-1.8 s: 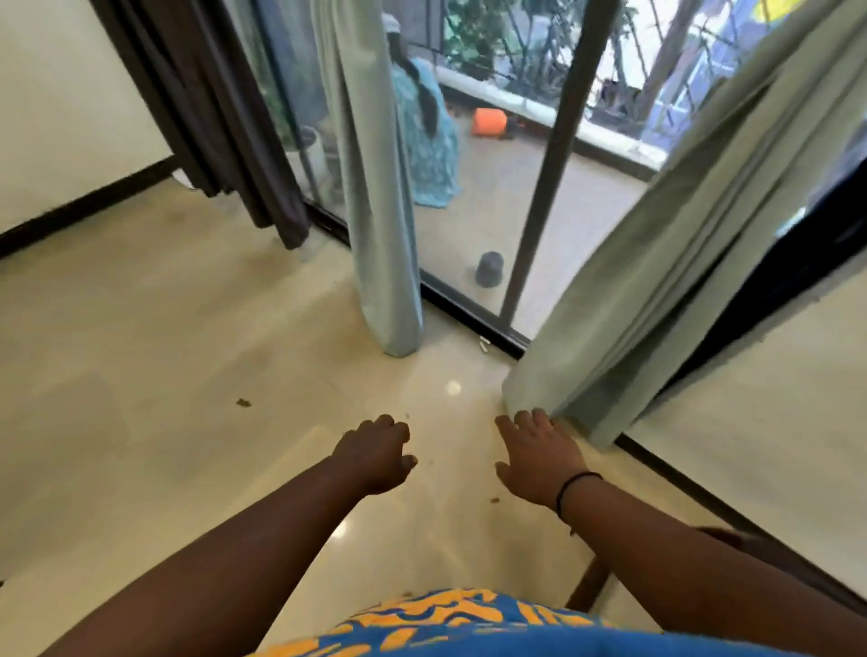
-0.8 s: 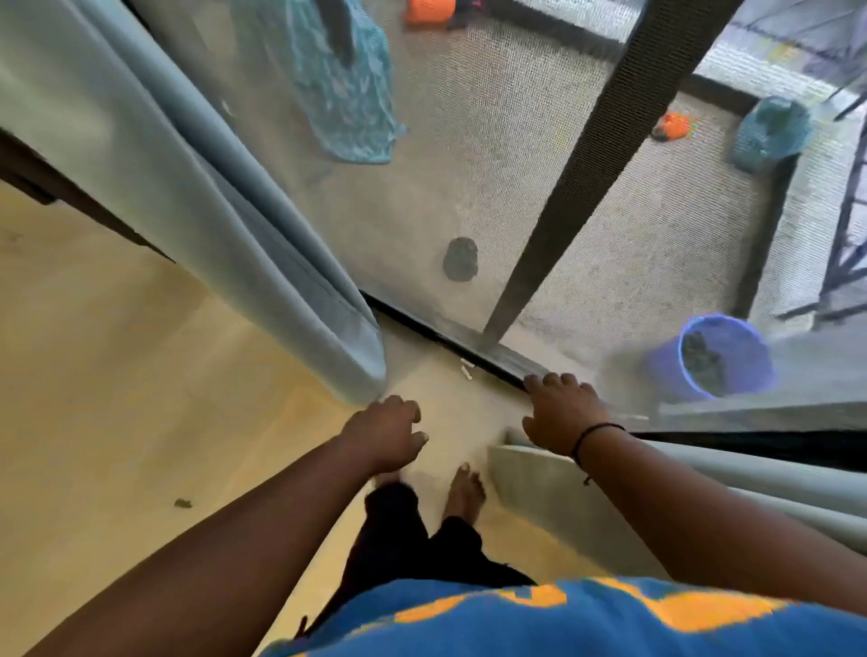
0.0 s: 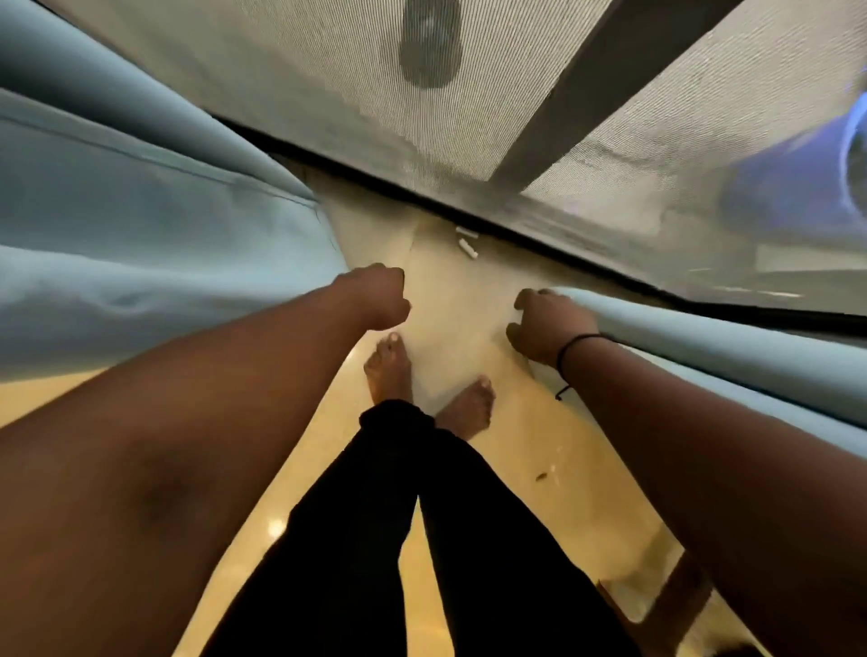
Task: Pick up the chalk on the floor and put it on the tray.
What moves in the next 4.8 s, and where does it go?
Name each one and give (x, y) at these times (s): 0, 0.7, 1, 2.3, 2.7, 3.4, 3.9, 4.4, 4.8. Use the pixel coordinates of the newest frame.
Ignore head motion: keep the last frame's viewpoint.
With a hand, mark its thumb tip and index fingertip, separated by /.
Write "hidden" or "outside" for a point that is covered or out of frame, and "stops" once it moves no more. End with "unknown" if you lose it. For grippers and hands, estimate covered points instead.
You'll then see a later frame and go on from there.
white chalk piece: (469, 248) (469, 248) (469, 248) (403, 296) (449, 463) outside outside outside outside
white chalk piece: (467, 232) (467, 232) (467, 232) (469, 317) (634, 517) outside outside outside outside
left hand: (407, 301)/(395, 283) (429, 261)/(429, 247) (431, 256)/(430, 258) (418, 307)/(400, 290) (496, 597)/(475, 545) outside outside outside outside
right hand: (513, 321)/(521, 302) (484, 264)/(481, 257) (462, 247)/(465, 247) (475, 317)/(480, 320) (642, 543)/(611, 485) outside outside outside outside

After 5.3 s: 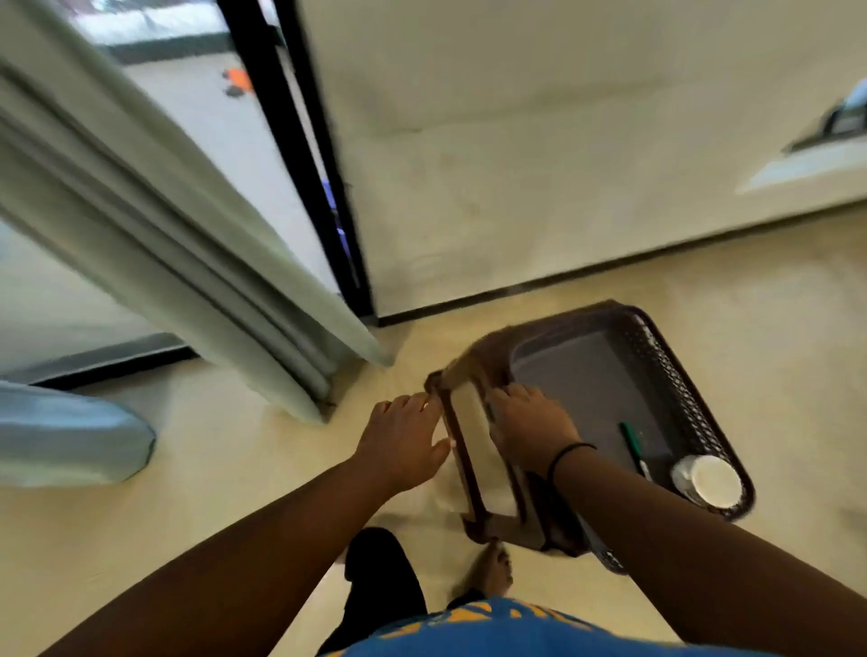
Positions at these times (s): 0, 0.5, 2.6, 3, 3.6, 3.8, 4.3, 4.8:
pale green curtain: (70, 433) (70, 433) hidden (184, 350) stops
left hand: (454, 435)/(444, 405) (26, 472)/(1, 448) outside outside outside outside (7, 418)/(9, 403) (8, 411)/(28, 407)
right hand: (494, 417)/(489, 393) (159, 397)/(148, 374) unknown

